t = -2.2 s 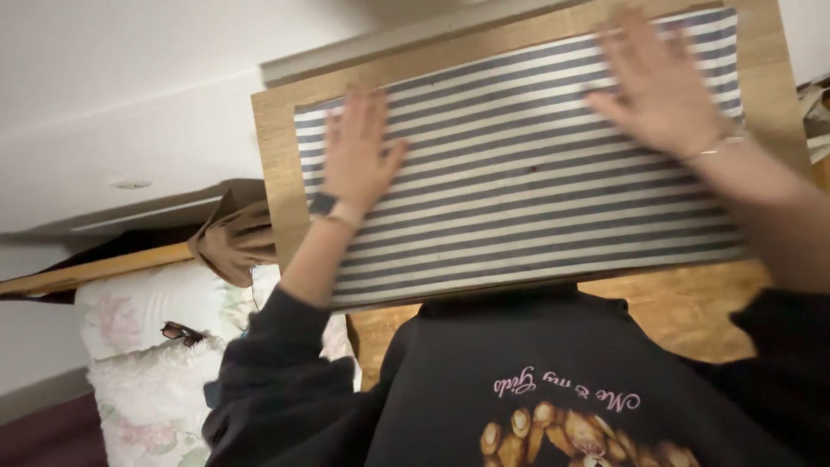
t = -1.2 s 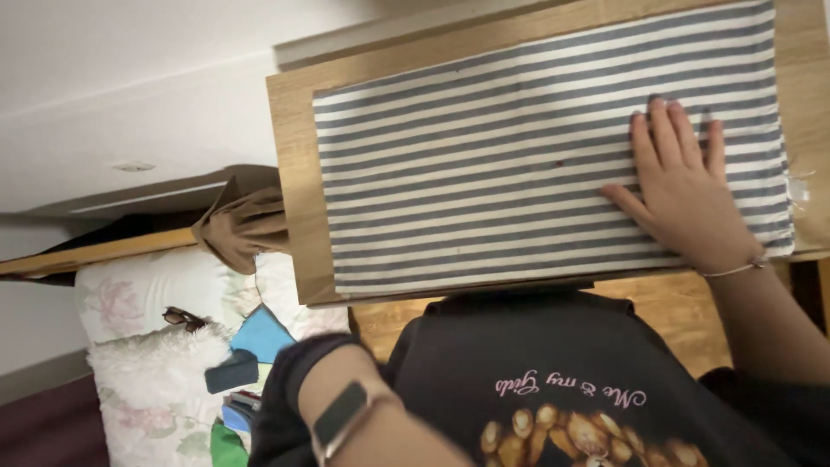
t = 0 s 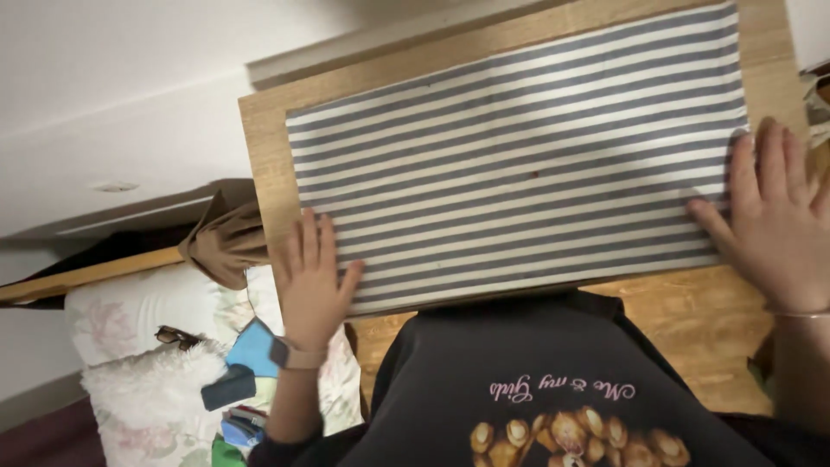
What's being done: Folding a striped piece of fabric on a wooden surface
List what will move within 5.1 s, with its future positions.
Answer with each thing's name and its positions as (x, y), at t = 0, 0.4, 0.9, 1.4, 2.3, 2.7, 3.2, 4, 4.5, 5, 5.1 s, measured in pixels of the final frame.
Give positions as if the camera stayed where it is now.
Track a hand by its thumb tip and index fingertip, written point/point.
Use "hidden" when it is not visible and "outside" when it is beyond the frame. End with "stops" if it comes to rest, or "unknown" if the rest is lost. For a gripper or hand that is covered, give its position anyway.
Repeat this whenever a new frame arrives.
left hand: (364, 256)/(328, 210) (501, 135)/(475, 72) (353, 144)/(310, 101) (455, 217)/(425, 156) (360, 260)/(331, 219) (450, 177)/(429, 113) (349, 143)/(316, 98) (333, 139)/(293, 95) (438, 230)/(418, 180) (360, 254)/(333, 215) (362, 255)/(334, 217)
right hand: (681, 197)/(738, 130) (462, 153)/(443, 95) (641, 69)/outside (530, 214)/(549, 141) (679, 212)/(727, 147) (516, 152)/(504, 86) (618, 82)/(650, 11) (658, 83)/(715, 15) (577, 226)/(599, 160) (704, 194)/(738, 132) (711, 185)/(743, 122)

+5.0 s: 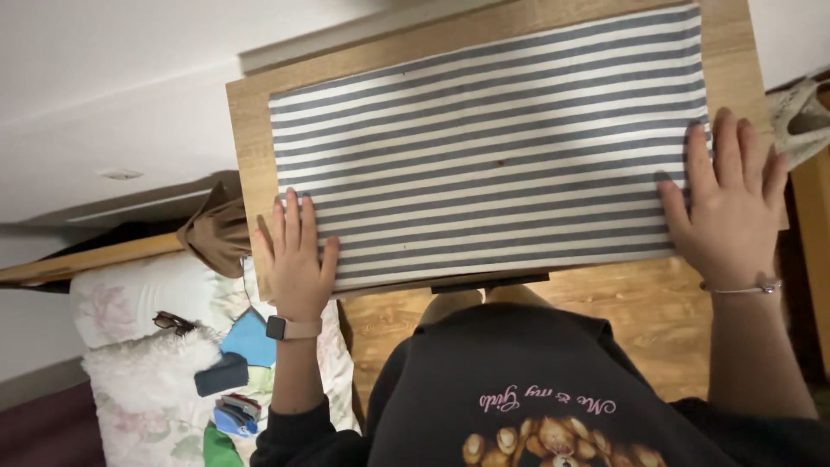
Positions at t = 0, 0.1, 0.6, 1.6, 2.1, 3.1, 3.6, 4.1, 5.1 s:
grey and white striped cloth: (485, 162) (485, 162) (480, 155) (487, 155) (487, 155) (487, 155) (487, 155) (487, 155) (404, 192)
left hand: (333, 236)/(307, 197) (334, 237)/(308, 199) (286, 103)/(263, 73) (462, 135)/(447, 67) (302, 118)/(252, 88) (304, 151)/(260, 115) (356, 250)/(331, 206) (324, 290)/(329, 275) (322, 286)/(324, 275)
right hand: (663, 182)/(696, 120) (668, 172)/(701, 110) (681, 49)/(698, 31) (433, 144)/(425, 83) (659, 34)/outside (641, 84)/outside (620, 211)/(678, 140) (569, 245)/(584, 213) (326, 284)/(332, 284)

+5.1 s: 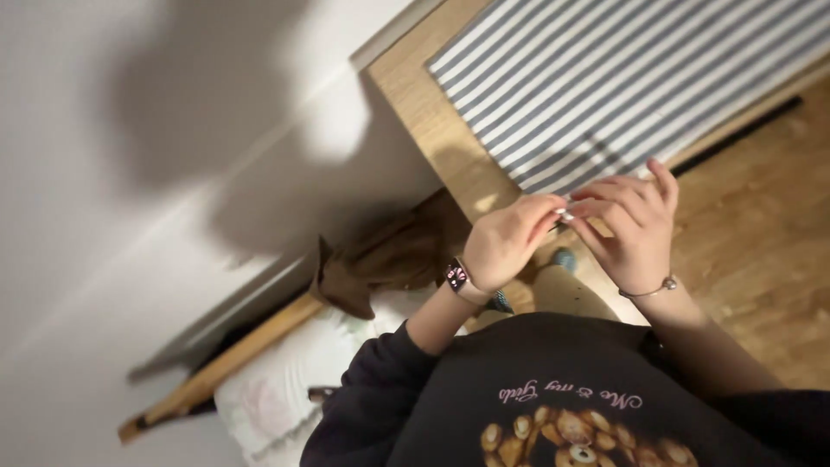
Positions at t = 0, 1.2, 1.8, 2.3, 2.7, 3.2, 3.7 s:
grey and white striped cloth: (629, 58) (668, 48) outside outside outside outside outside
left hand: (557, 220)/(562, 200) (560, 174)/(588, 171) (682, 230)/(713, 241) (825, 421)/outside (788, 456)/outside outside outside
right hand: (562, 214)/(571, 209) (603, 200)/(623, 187) outside unknown

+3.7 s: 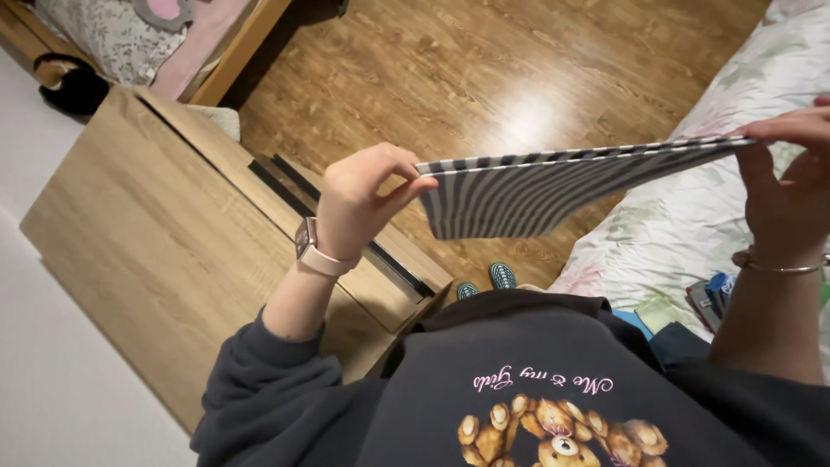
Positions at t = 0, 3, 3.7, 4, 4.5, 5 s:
grey and white striped cloth: (558, 182) (173, 236) (273, 276) (281, 271) stops
left hand: (436, 184)/(415, 181) (83, 396)/(82, 392) (289, 465)/(288, 457) (205, 337)/(194, 295) (156, 218)/(121, 210) (129, 231)/(84, 237)
right hand: (742, 128)/(757, 137) (255, 180)/(249, 188) (396, 322)/(388, 316) (246, 306)/(218, 295) (139, 241)/(116, 214) (160, 174)/(141, 131)

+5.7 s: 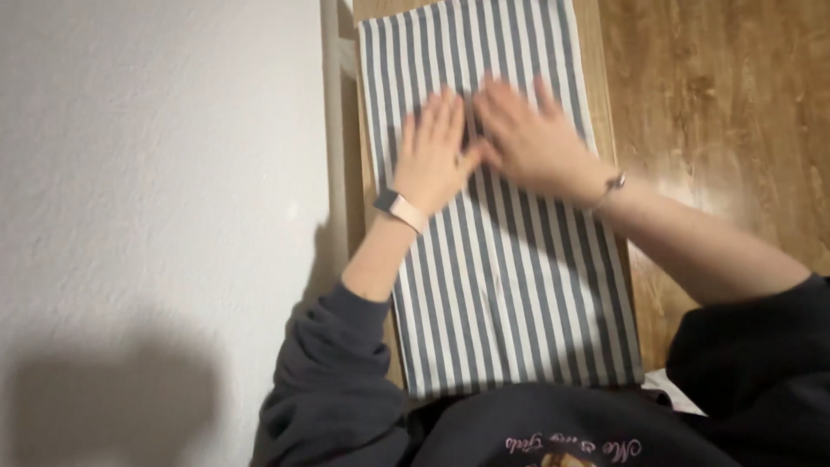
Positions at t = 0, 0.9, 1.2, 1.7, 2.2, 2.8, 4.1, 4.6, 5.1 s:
grey and white striped cloth: (499, 208) (499, 208) (499, 208) (491, 211) (492, 222) (494, 239) (510, 250) (502, 226) (503, 236)
left hand: (478, 136)/(448, 87) (482, 397)/(466, 332) (431, 398)/(445, 378) (414, 383)/(413, 377) (405, 391)/(406, 386) (407, 390)/(407, 387) (354, 259)/(354, 251) (371, 164)/(371, 161) (377, 172)/(366, 155)
right hand: (479, 145)/(481, 80) (564, 399)/(552, 328) (602, 395)/(592, 380) (634, 394)/(636, 391) (659, 384)/(670, 381) (633, 412)/(647, 407) (685, 187)/(703, 173) (592, 106)/(591, 97) (510, 125)/(509, 107)

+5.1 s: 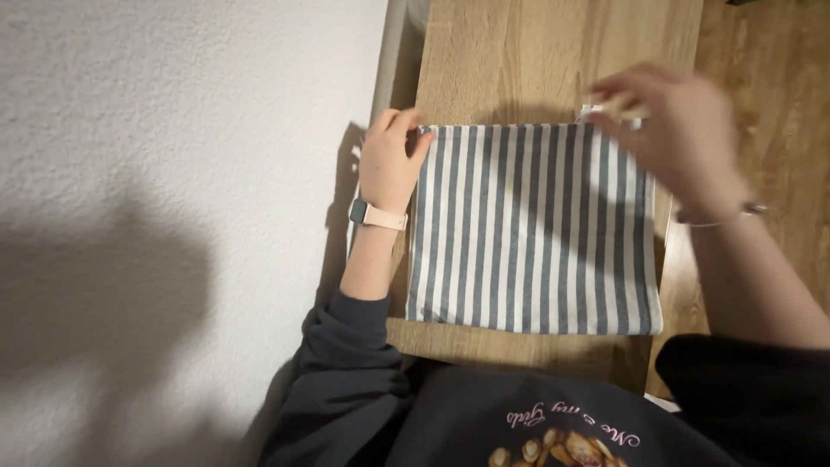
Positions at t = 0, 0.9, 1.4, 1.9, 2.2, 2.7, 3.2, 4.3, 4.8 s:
grey and white striped cloth: (534, 228) (528, 252) (526, 283) (527, 299) (537, 271) (540, 234) (541, 233) (548, 240) (551, 267)
left hand: (428, 134)/(421, 114) (426, 175)/(426, 149) (444, 211)/(444, 175) (463, 193)/(481, 179) (487, 242)/(490, 220) (526, 252)/(527, 242) (517, 250)/(522, 253) (530, 254)/(529, 246) (534, 261)/(534, 255)
right hand: (584, 116)/(588, 96) (434, 176)/(433, 163) (451, 211)/(457, 206) (482, 227)/(486, 221) (551, 231)/(555, 215) (546, 278)/(558, 256) (549, 268)/(562, 260) (548, 255)/(546, 253) (541, 257)/(551, 245)

